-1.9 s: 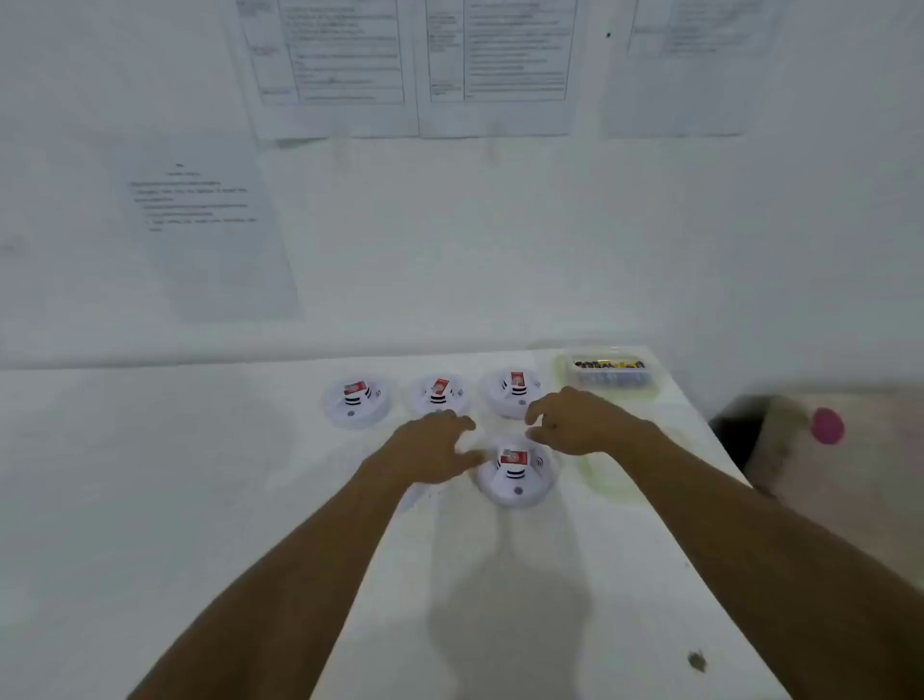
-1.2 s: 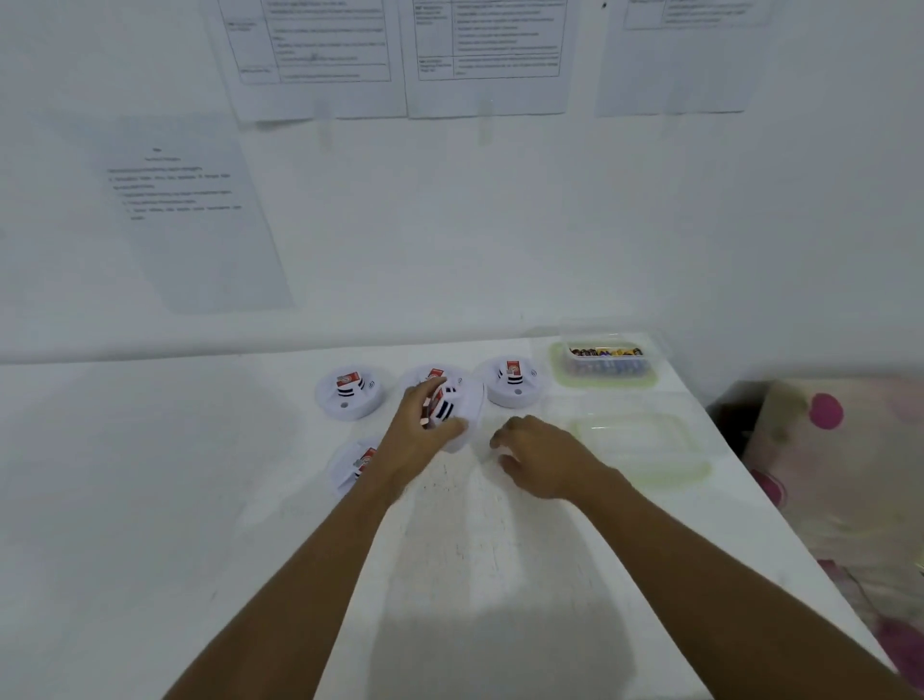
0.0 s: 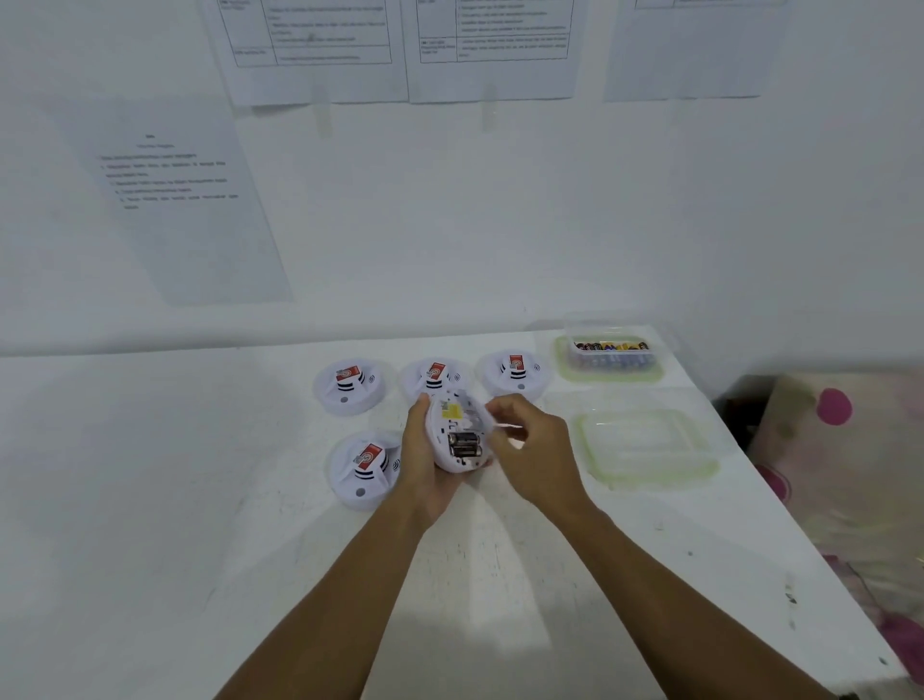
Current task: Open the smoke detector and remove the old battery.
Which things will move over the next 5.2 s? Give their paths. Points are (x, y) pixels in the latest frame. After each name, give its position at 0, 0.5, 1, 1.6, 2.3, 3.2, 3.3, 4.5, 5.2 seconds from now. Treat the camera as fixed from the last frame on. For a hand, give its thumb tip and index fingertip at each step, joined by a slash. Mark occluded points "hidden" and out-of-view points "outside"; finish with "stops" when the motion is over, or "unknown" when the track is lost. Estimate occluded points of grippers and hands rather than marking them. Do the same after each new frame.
white round smoke detector: (458, 430) (436, 415) (443, 420) (458, 412) (485, 402) (512, 396) (514, 388) (523, 388) (500, 423)
white plastic back cover: (498, 424) (501, 453) (510, 455) (522, 456) (536, 456) stops
black AA battery: (463, 437) (442, 420) (447, 427) (478, 420) (504, 400) (604, 439) stops
black AA battery: (465, 450) (444, 432) (450, 438) (472, 431) (500, 422) (521, 414) (525, 408) (532, 406) (612, 439)
left hand: (432, 396)/(469, 396) (401, 386)/(438, 381) (413, 389)/(449, 387) (446, 386)/(482, 386) (463, 371)/(506, 373) (470, 360)/(523, 362) (476, 353)/(525, 357) (496, 360)/(530, 356) (482, 399)/(490, 394)
right hand: (491, 430)/(485, 414) (514, 440)/(496, 430) (525, 462)/(508, 457) (466, 429)/(471, 418) (512, 397)/(509, 385) (589, 393)/(579, 392) (560, 396)/(550, 397) (546, 393)/(552, 399) (620, 417)/(616, 424)

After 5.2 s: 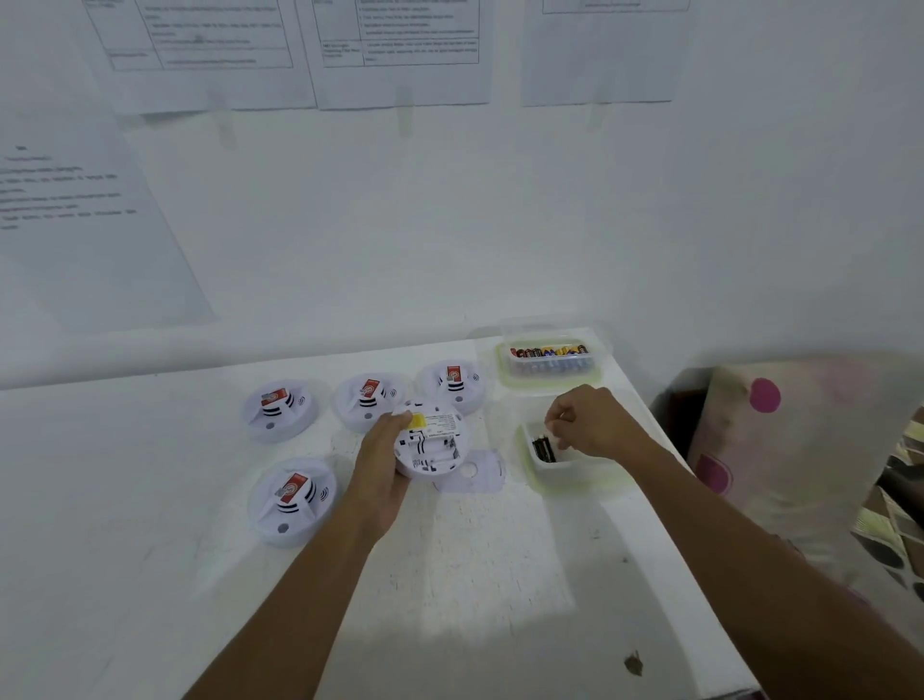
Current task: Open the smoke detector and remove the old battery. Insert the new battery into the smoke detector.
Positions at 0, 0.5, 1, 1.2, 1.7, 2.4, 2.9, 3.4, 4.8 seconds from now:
white round smoke detector: (432, 442) (407, 456) (406, 469) (391, 471) (390, 463) stops
white round smoke detector: (293, 501) (293, 501) (293, 501) (293, 492) (293, 469) (278, 483) (228, 474) (241, 464) (356, 407)
white plastic back cover: hidden hidden hidden hidden (294, 468) (292, 470) (319, 490) (326, 483) (335, 485)
black AA battery: hidden hidden hidden hidden hidden hidden (226, 483) (238, 472) (357, 422)
left hand: (412, 418)/(422, 411) (389, 434)/(387, 423) (393, 454)/(373, 423) (353, 486)/(335, 463) (245, 426)/(300, 420) (243, 443)/(295, 437) (171, 444)/(226, 438) (185, 434)/(242, 427) (320, 373)/(373, 377)
right hand: (556, 425)/(551, 433) (439, 449)/(441, 434) (439, 447)/(443, 431) (426, 440)/(423, 429) (325, 470)/(320, 454) (275, 487)/(282, 461) (328, 453)/(318, 447) (312, 493)/(321, 453) (362, 436)/(360, 412)

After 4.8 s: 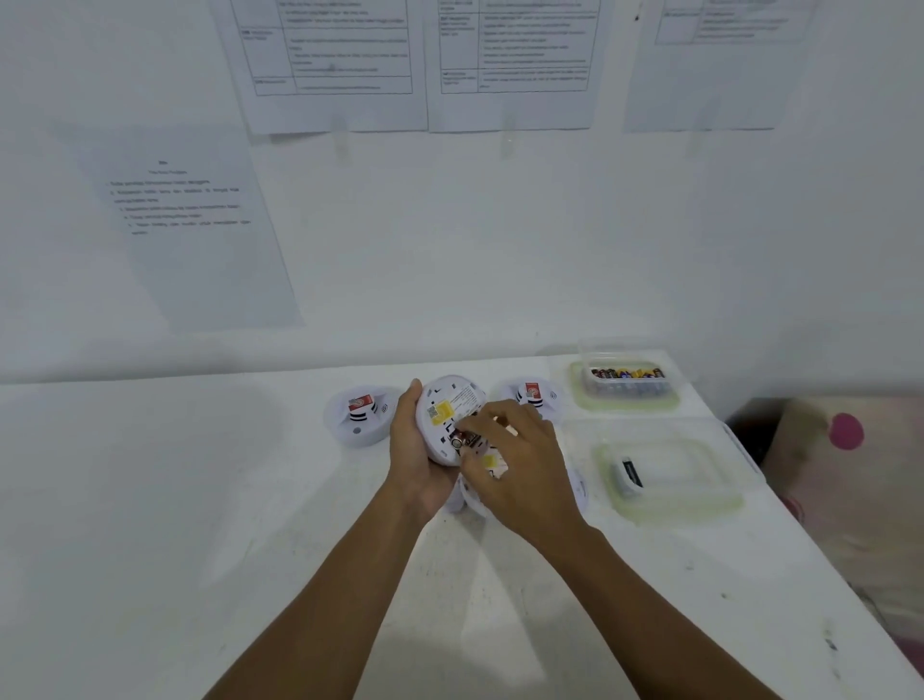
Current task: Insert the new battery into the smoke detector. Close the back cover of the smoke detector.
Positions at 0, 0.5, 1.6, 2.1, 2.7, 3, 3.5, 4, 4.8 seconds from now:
white round smoke detector: (449, 419) (527, 412) (544, 406) (551, 416) (553, 419) (545, 421) (416, 450) (371, 491) (371, 491)
white round smoke detector: (361, 414) (361, 414) (361, 414) (361, 414) (361, 414) (361, 414) (361, 414) (361, 414) (347, 377)
black AA battery: (465, 434) (636, 415) hidden hidden (649, 473) stops
black AA battery: hidden (543, 431) (560, 427) (570, 430) (658, 473) stops
left hand: (422, 383)/(468, 390) (499, 377)/(543, 382) (516, 382)/(551, 375) (526, 388)/(564, 386) (527, 386)/(556, 386) (523, 389)/(559, 389) (379, 432)/(388, 437) (338, 470)/(335, 483) (366, 367)/(360, 372)
right hand: (467, 448)/(463, 424) (635, 402)/(636, 395) (589, 426)/(577, 422) (577, 416)/(588, 422) (652, 461)/(654, 457) (627, 417)/(626, 424) (450, 443)/(457, 440) (392, 473)/(404, 471) (416, 410)/(408, 412)

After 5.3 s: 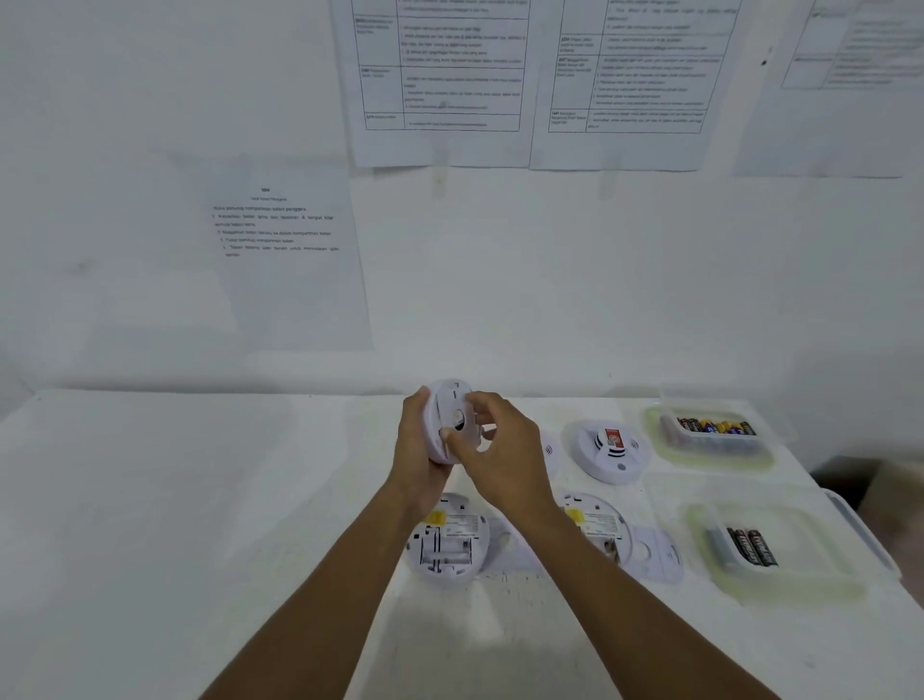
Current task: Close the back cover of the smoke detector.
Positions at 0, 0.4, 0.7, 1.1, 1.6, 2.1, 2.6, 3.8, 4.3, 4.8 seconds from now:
white round smoke detector: (446, 420) (428, 424) (390, 428) (375, 433) (381, 429) (395, 430) (454, 425) (670, 457) (689, 465) (681, 460)
white plastic back cover: (461, 416) (448, 416) (454, 429) (448, 463) stops
black AA battery: hidden hidden (395, 436) (380, 442) (385, 437) (406, 442) (469, 437) (759, 474) (779, 551) (779, 551)
black AA battery: hidden hidden (399, 448) (384, 453) (390, 448) hidden hidden (675, 480) (693, 490) (686, 485)
left hand: (428, 392)/(470, 394) (418, 392)/(457, 399) (365, 400)/(403, 404) (350, 407)/(387, 411) (348, 402)/(391, 401) (371, 403)/(416, 405) (429, 396)/(473, 399) (648, 419)/(674, 421) (665, 429)/(691, 429) (646, 422)/(694, 426)
right hand: (444, 430)/(465, 396) (433, 437)/(448, 405) (482, 413)/(467, 412) (452, 463)/(451, 437) (427, 433)/(427, 420) (393, 450)/(410, 441) (457, 449)/(475, 434) (756, 461)/(750, 448) (790, 522)/(770, 524) (725, 484)/(705, 477)

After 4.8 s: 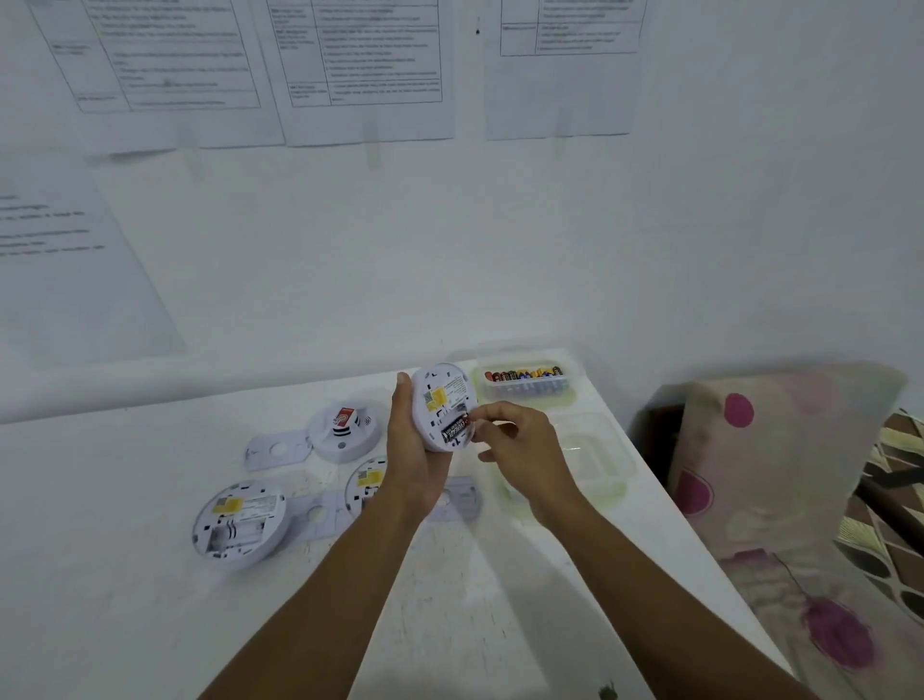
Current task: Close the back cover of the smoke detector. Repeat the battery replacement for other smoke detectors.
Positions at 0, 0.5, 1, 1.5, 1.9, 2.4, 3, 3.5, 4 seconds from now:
white round smoke detector: (443, 407) (447, 410) (458, 418) (434, 417) (334, 423) (192, 418) (180, 441) (188, 437) (188, 437)
black AA battery: (455, 429) (458, 431) (573, 465) (566, 472) stops
left hand: (408, 377)/(456, 374) (416, 382)/(458, 379) (422, 385)/(464, 383) (399, 378)/(443, 384) (315, 387)/(350, 390) (230, 461)/(203, 385) (208, 477)/(185, 418) (240, 416)/(205, 373) (363, 448)/(350, 402)
right hand: (485, 422)/(471, 419) (472, 415)/(481, 423) (569, 451)/(566, 446) (519, 419)/(517, 423) (373, 419)/(379, 415) (253, 409)/(264, 411) (268, 454)/(275, 423) (308, 418)/(313, 391) (409, 413)/(404, 402)

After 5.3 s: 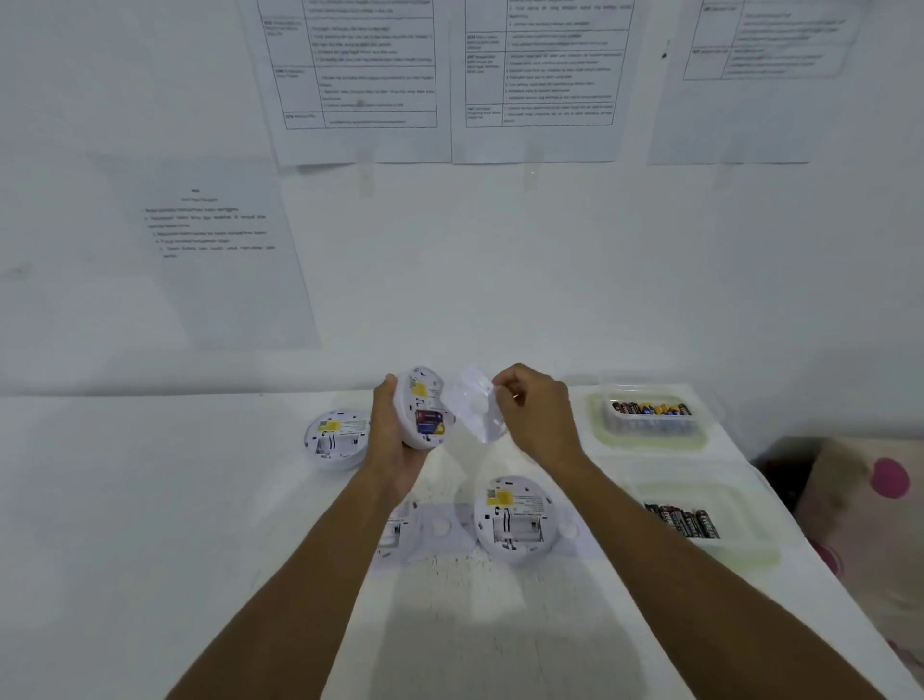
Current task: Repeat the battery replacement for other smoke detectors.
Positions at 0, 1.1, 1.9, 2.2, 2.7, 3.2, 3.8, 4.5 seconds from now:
white round smoke detector: (423, 407) (411, 405) (467, 416) (481, 423) (544, 430) (563, 437) (584, 435) (597, 433)
white plastic back cover: (474, 406) (484, 446) hidden hidden hidden (516, 459) stops
red and black AA battery: (429, 416) (415, 409) (474, 432) (502, 443) (667, 463) (728, 521) (786, 535) (786, 535)
blue and yellow AA battery: (430, 427) (421, 423) hidden hidden (552, 456) (571, 461) (593, 458) (601, 455)
left hand: (397, 379)/(434, 377) (385, 380)/(418, 379) (443, 394)/(487, 393) (459, 401)/(501, 399) (514, 405)/(557, 400) (530, 414)/(558, 407) (551, 399)/(594, 402) (560, 401)/(604, 397)
right hand: (503, 388)/(496, 390) (479, 440)/(478, 415) (470, 440)/(487, 437) (490, 451)/(496, 436) (646, 438)/(642, 436) (731, 503)/(710, 503) (627, 453)/(612, 450) (623, 446)/(614, 456)

